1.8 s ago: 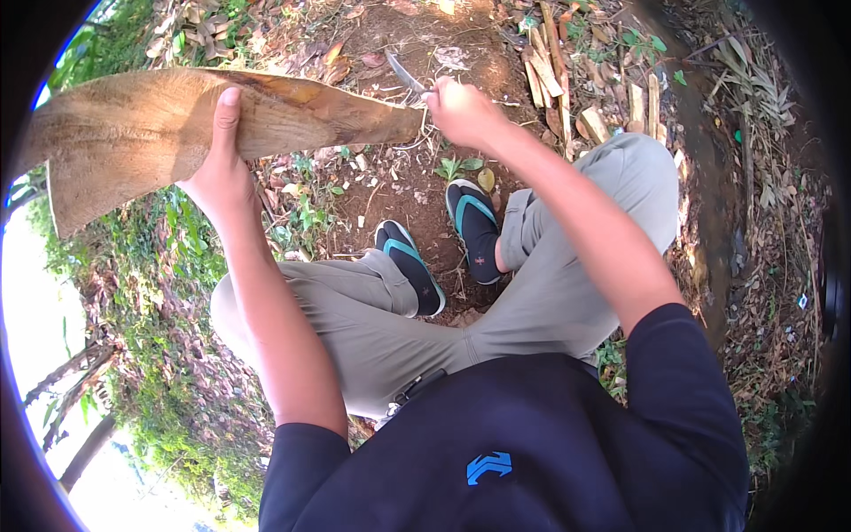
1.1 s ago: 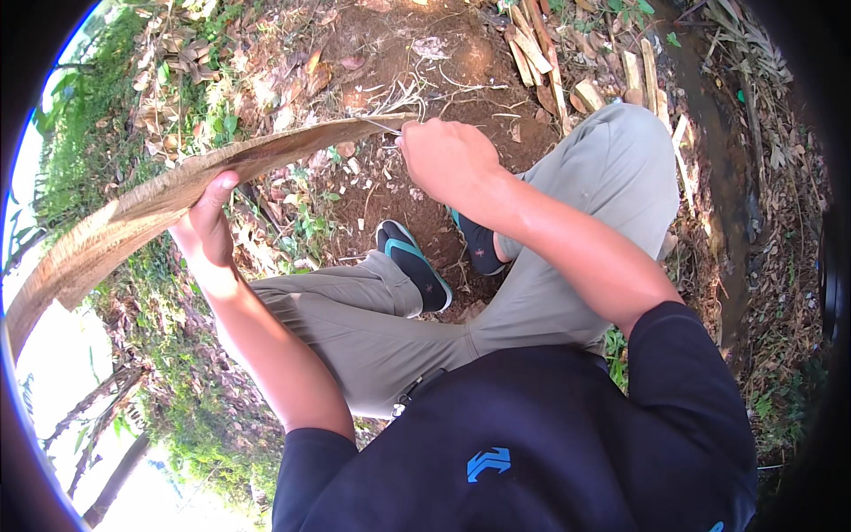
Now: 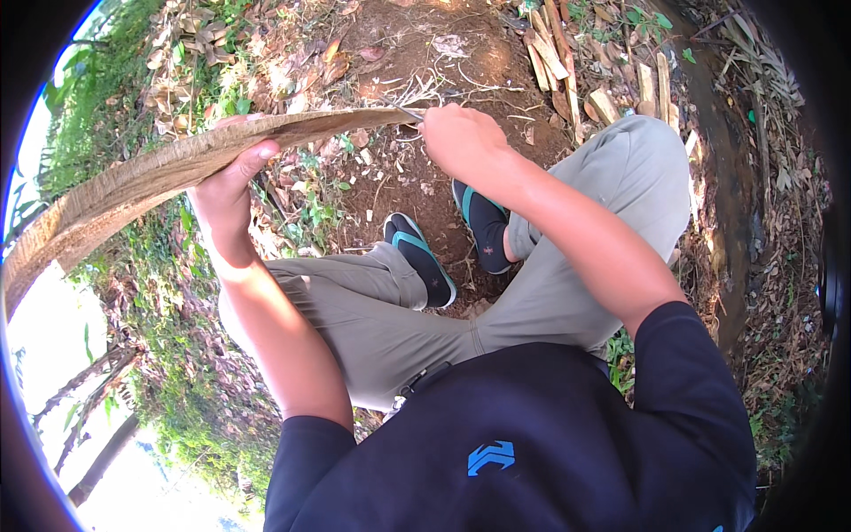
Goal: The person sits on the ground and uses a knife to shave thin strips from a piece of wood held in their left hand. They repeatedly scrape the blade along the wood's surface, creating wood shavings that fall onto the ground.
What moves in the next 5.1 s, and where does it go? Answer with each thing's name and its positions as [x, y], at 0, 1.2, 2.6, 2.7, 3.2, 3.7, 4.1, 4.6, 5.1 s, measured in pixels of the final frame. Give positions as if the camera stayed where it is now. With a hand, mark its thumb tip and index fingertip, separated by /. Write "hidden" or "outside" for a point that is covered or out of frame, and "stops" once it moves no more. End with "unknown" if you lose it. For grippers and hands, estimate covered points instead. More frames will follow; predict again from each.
long wooden plank: [206, 153] [192, 136] [258, 123] [273, 118] [272, 83] [183, 149] [196, 133] [197, 141] [188, 134]
small knife with wooden handle: [416, 117] [410, 112] [413, 99] [412, 101] [473, 121] [416, 122] [405, 117] [415, 112] [421, 121]
left hand: [270, 146]/[252, 120] [232, 115]/[194, 103] [234, 100]/[215, 79] [245, 98]/[225, 76] [302, 93]/[280, 77] [212, 136]/[184, 119] [202, 143]/[177, 126] [238, 135]/[202, 111] [215, 123]/[181, 109]
right hand: [436, 132]/[441, 135] [425, 125]/[435, 129] [433, 103]/[442, 104] [429, 105]/[439, 105] [481, 122]/[492, 130] [432, 130]/[445, 151] [425, 147]/[425, 142] [426, 121]/[428, 128] [436, 142]/[436, 138]

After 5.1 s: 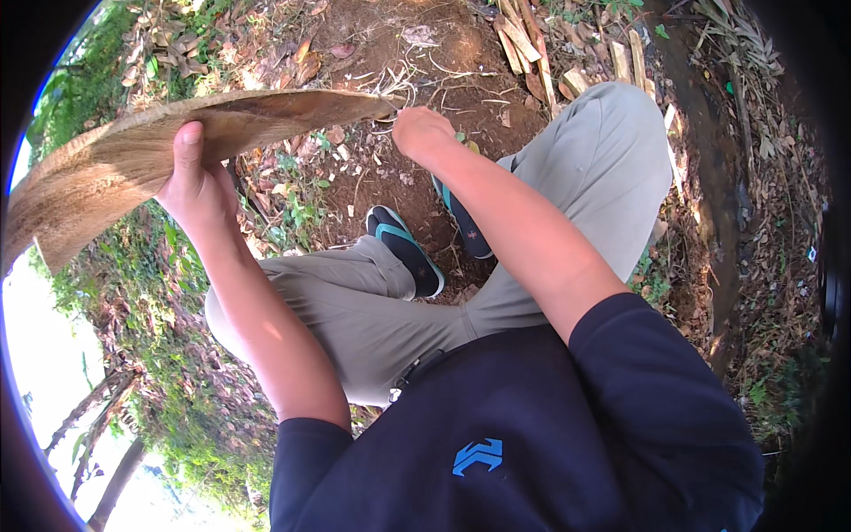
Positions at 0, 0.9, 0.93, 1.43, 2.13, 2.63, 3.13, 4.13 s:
long wooden plank: [162, 140] [142, 154] [141, 154] [140, 158] [159, 154] [162, 154] [167, 149] [167, 166]
small knife with wooden handle: [394, 112] [382, 106] [384, 106] [406, 108] [394, 105] [396, 107] [394, 105] [382, 98]
left hand: [187, 126]/[154, 117] [156, 142]/[152, 132] [158, 141]/[152, 131] [152, 150]/[155, 141] [138, 171]/[151, 138] [140, 170]/[150, 139] [143, 163]/[151, 140] [159, 197]/[174, 139]
right hand: [410, 132]/[410, 128] [394, 124]/[400, 129] [397, 122]/[401, 131] [408, 111]/[422, 125] [412, 110]/[410, 111] [417, 112]/[416, 115] [415, 108]/[416, 108] [403, 111]/[403, 108]

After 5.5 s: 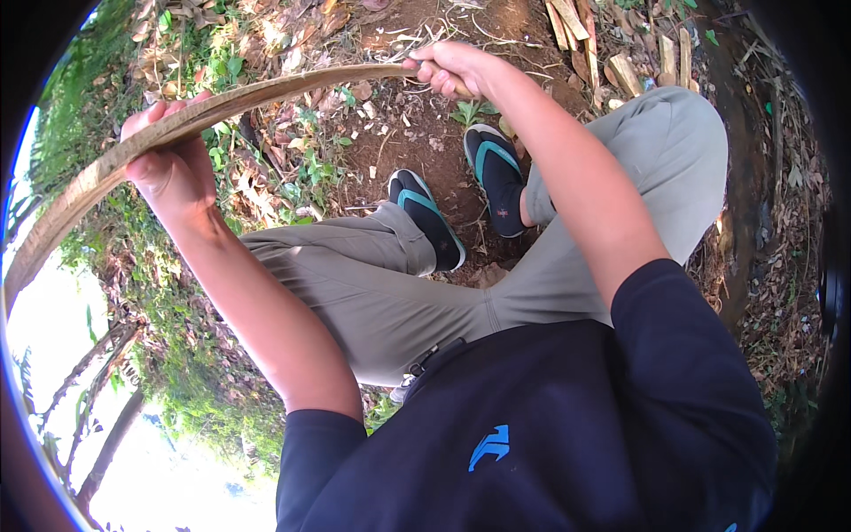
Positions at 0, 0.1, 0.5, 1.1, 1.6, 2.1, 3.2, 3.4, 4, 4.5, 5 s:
long wooden plank: [173, 129] [177, 115] [164, 114] [179, 149] [175, 155] [167, 136] [166, 130] [170, 144] [171, 147] [174, 127] [179, 122]
small knife with wooden handle: [432, 64] [434, 30] [459, 33] [439, 46] [440, 43] [436, 64] [437, 67] [437, 68] [425, 49] [434, 63] [435, 65]
left hand: [117, 187]/[152, 103] [126, 176]/[156, 102] [129, 152]/[158, 92] [156, 208]/[184, 114] [155, 200]/[180, 115] [142, 179]/[168, 98] [143, 175]/[168, 92] [147, 192]/[175, 90] [153, 200]/[187, 84] [136, 174]/[166, 82] [135, 177]/[159, 85]
right hand: [421, 55]/[414, 65] [435, 37]/[432, 48] [495, 50]/[492, 48] [469, 71]/[457, 66] [464, 60]/[467, 58] [465, 72]/[467, 71] [465, 73]/[468, 69] [467, 71]/[469, 66] [452, 60]/[457, 56] [462, 70]/[465, 65] [455, 69]/[461, 71]

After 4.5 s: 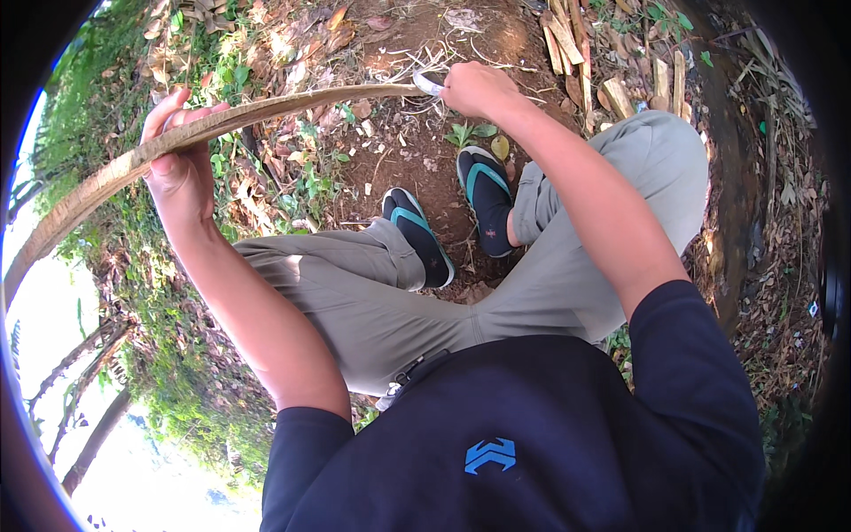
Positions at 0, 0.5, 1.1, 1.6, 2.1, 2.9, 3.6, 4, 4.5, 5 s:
long wooden plank: [186, 134] [191, 130] [188, 133] [193, 123] [177, 159] [177, 167] [178, 158] [176, 129] [151, 130] [153, 133]
small knife with wooden handle: [431, 86] [432, 89] [429, 90] [429, 92] [386, 73] [379, 106] [379, 105] [364, 91] [353, 72] [345, 78]
left hand: [150, 175]/[180, 90] [147, 178]/[173, 92] [148, 178]/[173, 92] [146, 166]/[174, 85] [164, 201]/[194, 107] [170, 217]/[200, 128] [176, 195]/[205, 116] [162, 159]/[182, 108] [174, 115]/[165, 88] [170, 120]/[170, 91]
right hand: [457, 94]/[461, 90] [450, 94]/[457, 96] [449, 101]/[452, 100] [449, 97]/[455, 94] [423, 91]/[421, 80] [435, 148]/[431, 134] [425, 143]/[417, 126] [413, 124]/[404, 110] [394, 97]/[395, 91] [387, 97]/[388, 93]

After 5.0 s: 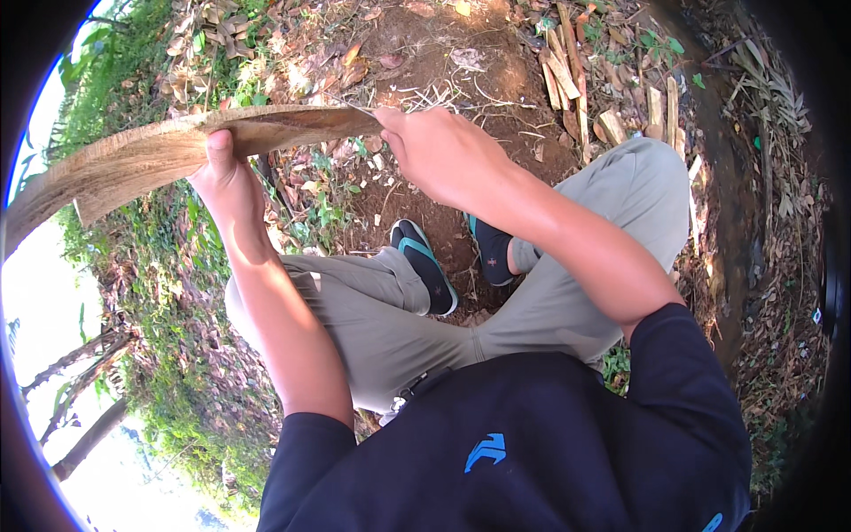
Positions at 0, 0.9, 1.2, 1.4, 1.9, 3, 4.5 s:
small knife with wooden handle: [366, 113] [361, 109] [377, 108] [364, 112] [372, 115] [401, 111] [398, 109]
right hand: [402, 132]/[402, 128] [400, 130]/[401, 127] [405, 134]/[406, 129] [403, 134]/[399, 125] [403, 134]/[402, 125] [416, 139]/[410, 126] [430, 137]/[422, 117]

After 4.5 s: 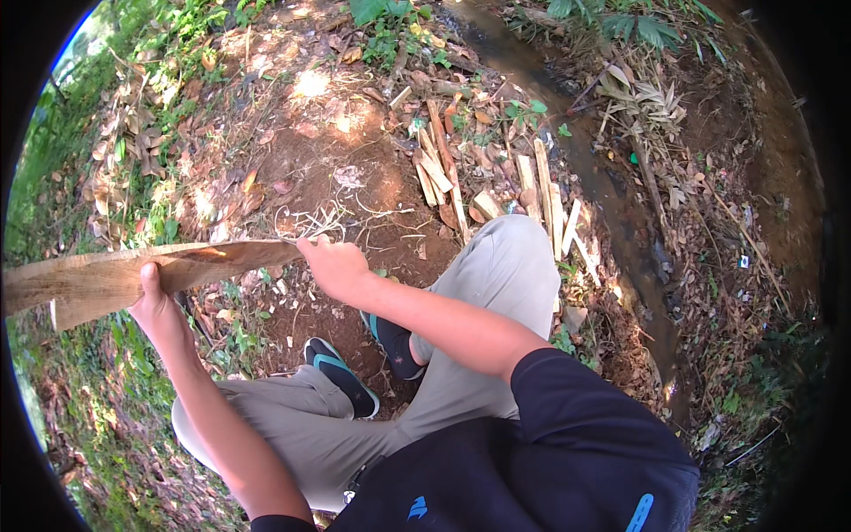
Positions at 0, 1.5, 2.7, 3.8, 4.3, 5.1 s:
long wooden plank: [133, 277] [169, 258] [181, 271] [172, 257] [185, 259] [145, 261]
small knife with wooden handle: [290, 241] [292, 238] [306, 250] [309, 243] [310, 244] [324, 221]
left hand: [142, 262]/[141, 253] [149, 254]/[145, 241] [165, 269]/[160, 248] [145, 254]/[138, 242] [166, 256]/[152, 241] [167, 251]/[150, 242]
right hand: [320, 263]/[311, 246] [320, 258]/[315, 248] [342, 291]/[338, 273] [331, 257]/[330, 253] [331, 268]/[333, 262] [338, 232]/[345, 241]

